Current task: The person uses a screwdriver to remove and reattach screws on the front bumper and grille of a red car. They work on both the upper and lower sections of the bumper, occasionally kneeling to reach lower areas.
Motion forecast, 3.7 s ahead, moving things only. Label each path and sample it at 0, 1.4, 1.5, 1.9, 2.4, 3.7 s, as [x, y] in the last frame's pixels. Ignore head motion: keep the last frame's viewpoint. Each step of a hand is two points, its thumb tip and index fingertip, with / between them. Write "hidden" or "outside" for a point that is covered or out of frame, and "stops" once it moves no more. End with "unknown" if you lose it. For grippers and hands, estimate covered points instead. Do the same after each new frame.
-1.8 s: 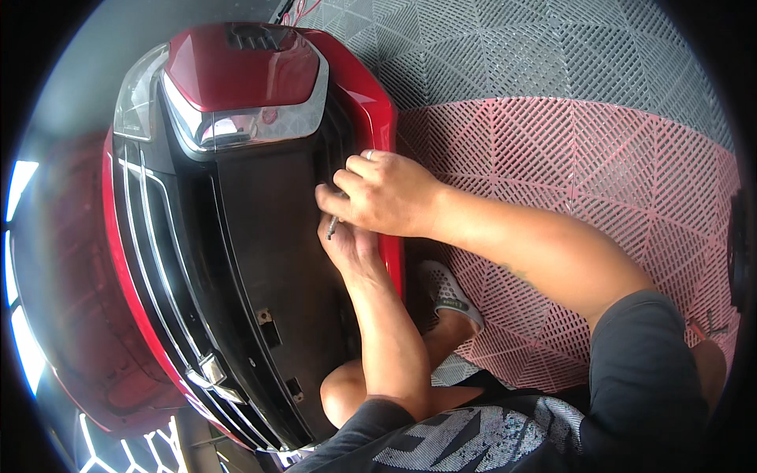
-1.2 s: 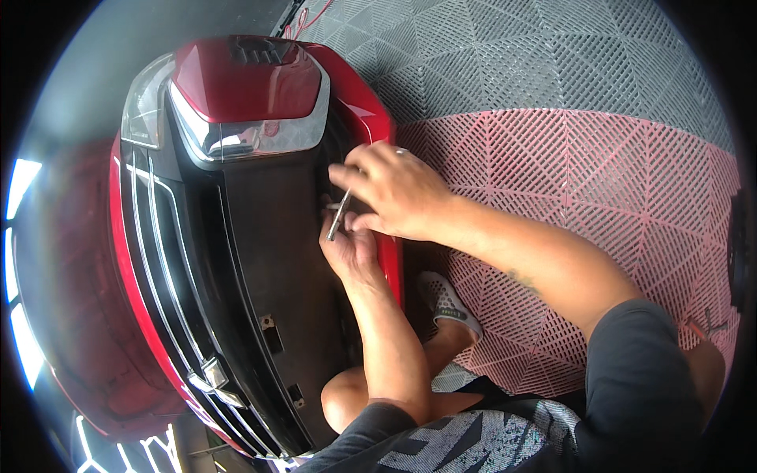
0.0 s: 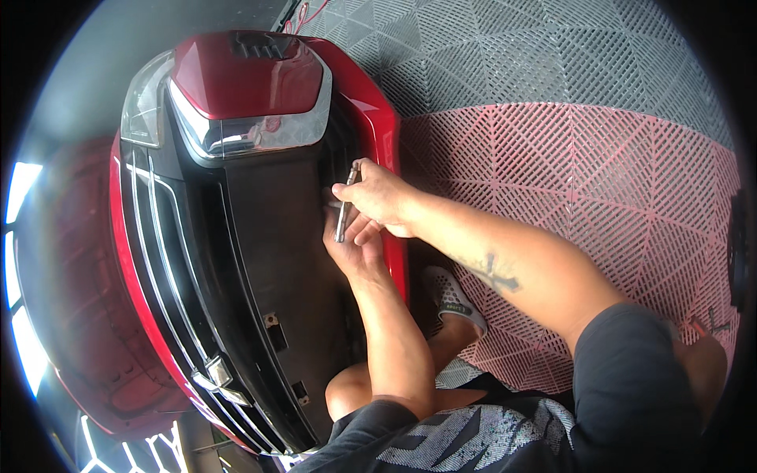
metal T-handle socket wrench: [347, 205] [346, 204] [337, 202] [350, 224] [326, 207] hidden
left hand: [328, 206]/[338, 194] [327, 202]/[334, 187] [322, 200]/[333, 183] [329, 205]/[332, 190] [333, 205]/[340, 203] [365, 149]/[356, 152]
right hand: [333, 186]/[349, 176] [331, 176]/[348, 159] [328, 174]/[348, 162] [356, 214]/[340, 209] [326, 210]/[340, 197] [341, 218]/[348, 217]

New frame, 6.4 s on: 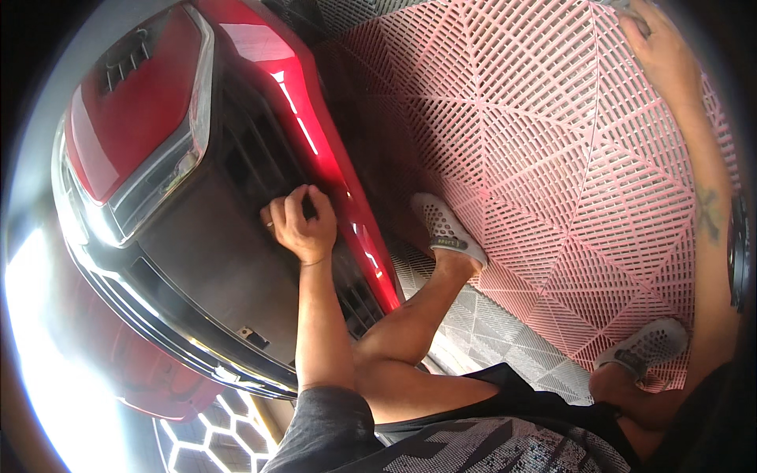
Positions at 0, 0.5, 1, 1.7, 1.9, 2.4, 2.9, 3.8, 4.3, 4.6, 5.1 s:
metal T-handle socket wrench: hidden outside [286, 192] [283, 222] [272, 226] [256, 231] [254, 219] hidden hidden [245, 448] [430, 415]
left hand: [312, 187]/[310, 189] [239, 313]/[237, 310] [153, 326]/[141, 320] [150, 329]/[139, 323] [150, 326]/[137, 322] stops

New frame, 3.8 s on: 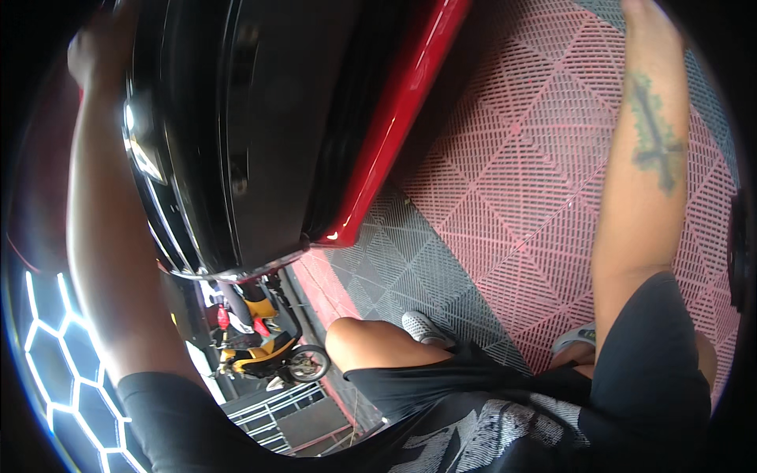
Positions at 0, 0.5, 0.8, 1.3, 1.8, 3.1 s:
metal T-handle socket wrench: hidden hidden [71, 151] [353, 351] [331, 348] [312, 333]

